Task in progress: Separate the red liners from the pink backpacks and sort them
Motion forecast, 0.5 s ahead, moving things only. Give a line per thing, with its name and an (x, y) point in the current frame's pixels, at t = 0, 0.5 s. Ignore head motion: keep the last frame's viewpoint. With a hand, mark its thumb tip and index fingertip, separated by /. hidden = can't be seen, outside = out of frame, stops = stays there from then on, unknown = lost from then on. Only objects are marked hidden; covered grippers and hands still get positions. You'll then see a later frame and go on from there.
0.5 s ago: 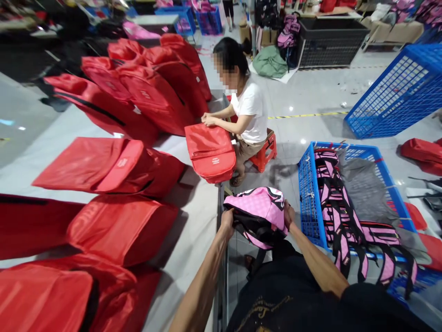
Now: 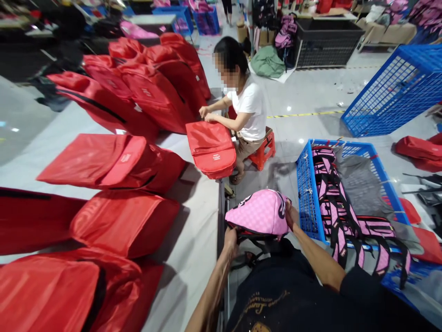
pink backpack with red lining: (258, 218) (270, 224)
right hand: (287, 200)/(282, 213) (298, 205)/(291, 208)

